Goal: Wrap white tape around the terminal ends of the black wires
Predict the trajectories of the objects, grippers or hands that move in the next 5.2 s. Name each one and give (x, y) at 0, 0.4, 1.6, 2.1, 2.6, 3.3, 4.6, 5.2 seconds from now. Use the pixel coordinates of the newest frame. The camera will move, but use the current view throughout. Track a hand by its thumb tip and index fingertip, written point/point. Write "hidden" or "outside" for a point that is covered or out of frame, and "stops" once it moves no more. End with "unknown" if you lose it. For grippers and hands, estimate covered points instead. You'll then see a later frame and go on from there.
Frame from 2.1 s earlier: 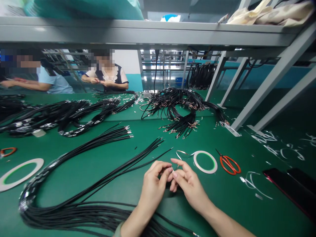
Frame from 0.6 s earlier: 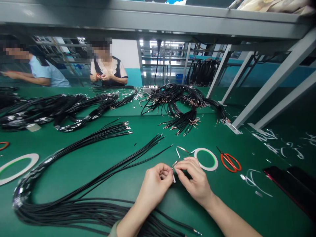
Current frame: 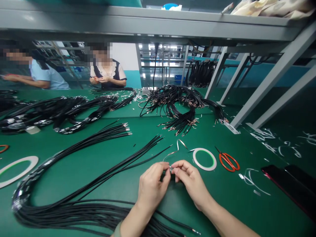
black cable with stripped end: (164, 149) (164, 149) (164, 149) (164, 149) (164, 149) (164, 149) (171, 174) (170, 174)
strip of white tape: (170, 167) (172, 164) (170, 161) (165, 158) (175, 165) (173, 163) (179, 163) (179, 165)
left hand: (168, 172)/(171, 171) (172, 166)/(171, 166) (168, 168)/(171, 169) (168, 167)/(171, 170) (172, 167)/(172, 170) (164, 161)/(165, 155) (175, 174)/(175, 184) (174, 177)/(175, 176)
right hand: (175, 168)/(173, 168) (176, 167)/(172, 163) (177, 172)/(174, 154) (172, 173)/(168, 163) (175, 170)/(174, 164) (174, 166)/(169, 165) (174, 166)/(174, 161) (172, 168)/(173, 160)

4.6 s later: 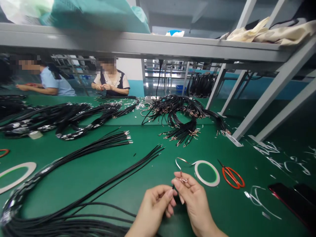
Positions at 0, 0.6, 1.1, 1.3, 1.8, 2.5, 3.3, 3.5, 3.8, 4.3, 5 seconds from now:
strip of white tape: (181, 177) (181, 179) (180, 178) (182, 177) (181, 186) (182, 187) (182, 186) (183, 187) (182, 187) (183, 187) (179, 187)
left hand: (176, 189)/(177, 200) (175, 192)/(176, 192) (173, 190)/(174, 188) (171, 188)/(171, 185) (170, 193)/(173, 186) (169, 199)/(176, 187) (170, 198)/(174, 183) (170, 197)/(174, 183) (170, 197)/(174, 184) (169, 200)/(175, 185) (173, 188)/(173, 185)
right hand: (176, 181)/(175, 174) (174, 182)/(175, 173) (178, 179)/(176, 173) (182, 179)/(178, 179) (176, 187)/(172, 190) (176, 185)/(173, 193) (176, 185)/(173, 192) (175, 184)/(173, 192) (175, 185)/(173, 195) (175, 185)/(176, 197) (174, 186)/(170, 194)

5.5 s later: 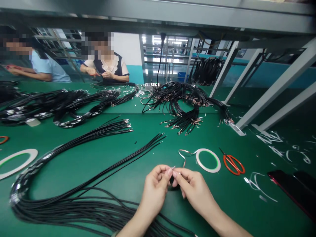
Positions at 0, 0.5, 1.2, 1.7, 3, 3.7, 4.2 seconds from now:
strip of white tape: (177, 172) (175, 171) (173, 169) (171, 172) (171, 175) (172, 180) (171, 181)
left hand: (174, 169)/(173, 173) (171, 167)/(171, 169) (171, 172)/(172, 169) (171, 173)/(171, 170) (172, 174)/(171, 175) (169, 175)/(171, 173) (168, 176)/(171, 175)
right hand: (175, 172)/(169, 173) (175, 172)/(174, 179) (174, 173)/(173, 179) (174, 173)/(174, 179) (174, 172)/(174, 180) (174, 171)/(174, 181) (173, 171)/(174, 182)

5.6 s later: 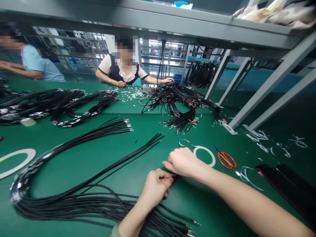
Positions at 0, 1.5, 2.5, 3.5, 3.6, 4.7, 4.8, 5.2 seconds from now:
black cable with stripped end: (172, 176) (163, 173) (165, 175) (169, 171) (171, 173) (170, 170) stops
strip of white tape: hidden (176, 173) (171, 157) (174, 153) (172, 154) (169, 163) stops
orange-handled scissors: (225, 158) (225, 158) (225, 158) (225, 158) (225, 158) (223, 159) (224, 158) (190, 185)
left hand: (174, 178)/(175, 183) (167, 166)/(167, 167) (171, 169)/(169, 172) (171, 169)/(172, 171) (174, 171)/(175, 173) (175, 173)/(170, 173) (174, 172)/(170, 173) (173, 170)/(170, 174)
right hand: (166, 162)/(173, 167) (169, 168)/(168, 175) (169, 165)/(173, 153) (185, 155)/(177, 147) (185, 157)/(173, 150) (224, 159)/(221, 154) (224, 157)/(221, 152) (187, 183)/(185, 170)

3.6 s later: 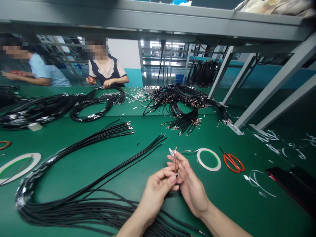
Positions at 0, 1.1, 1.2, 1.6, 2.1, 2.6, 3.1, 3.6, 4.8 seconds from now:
strip of white tape: (174, 158) (172, 167) (171, 166) (169, 167) (170, 168) (170, 167) (170, 166) (172, 164) (176, 163)
orange-handled scissors: (231, 161) (230, 161) (231, 161) (195, 191) (187, 183) (186, 183) (218, 158) (226, 150) (226, 150)
right hand: (188, 161)/(176, 153) (231, 161)/(227, 156) (230, 160)/(226, 154) (191, 188)/(189, 174) (187, 184)/(181, 172) (190, 184)/(181, 171) (217, 158)/(217, 149) (204, 147)/(200, 145) (177, 168)/(177, 162)

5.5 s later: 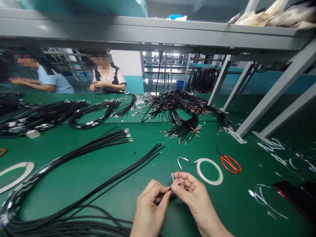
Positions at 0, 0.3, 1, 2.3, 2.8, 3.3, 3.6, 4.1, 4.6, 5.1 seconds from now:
black cable with stripped end: (169, 190) (171, 182) (169, 184) (172, 187) (172, 186) (172, 186) (170, 186) stops
strip of white tape: (175, 180) (174, 178) (174, 186) (175, 188) (175, 190) (178, 189) (176, 184) (174, 184) stops
left hand: (173, 192)/(174, 195) (173, 185)/(173, 185) (170, 190)/(170, 184) (170, 194)/(176, 185) (170, 193)/(176, 184) (176, 187)/(175, 185) (174, 182)/(174, 187) (170, 179)/(170, 187) (172, 183)/(170, 183) (173, 183)/(173, 187)
right hand: (173, 185)/(174, 175) (178, 178)/(177, 173) (176, 187)/(176, 198) (177, 187)/(177, 199) (177, 186)/(177, 199) (176, 184)/(176, 196) (175, 187)/(174, 198) (175, 185)/(172, 190) (175, 186)/(174, 194) (176, 184)/(174, 192)

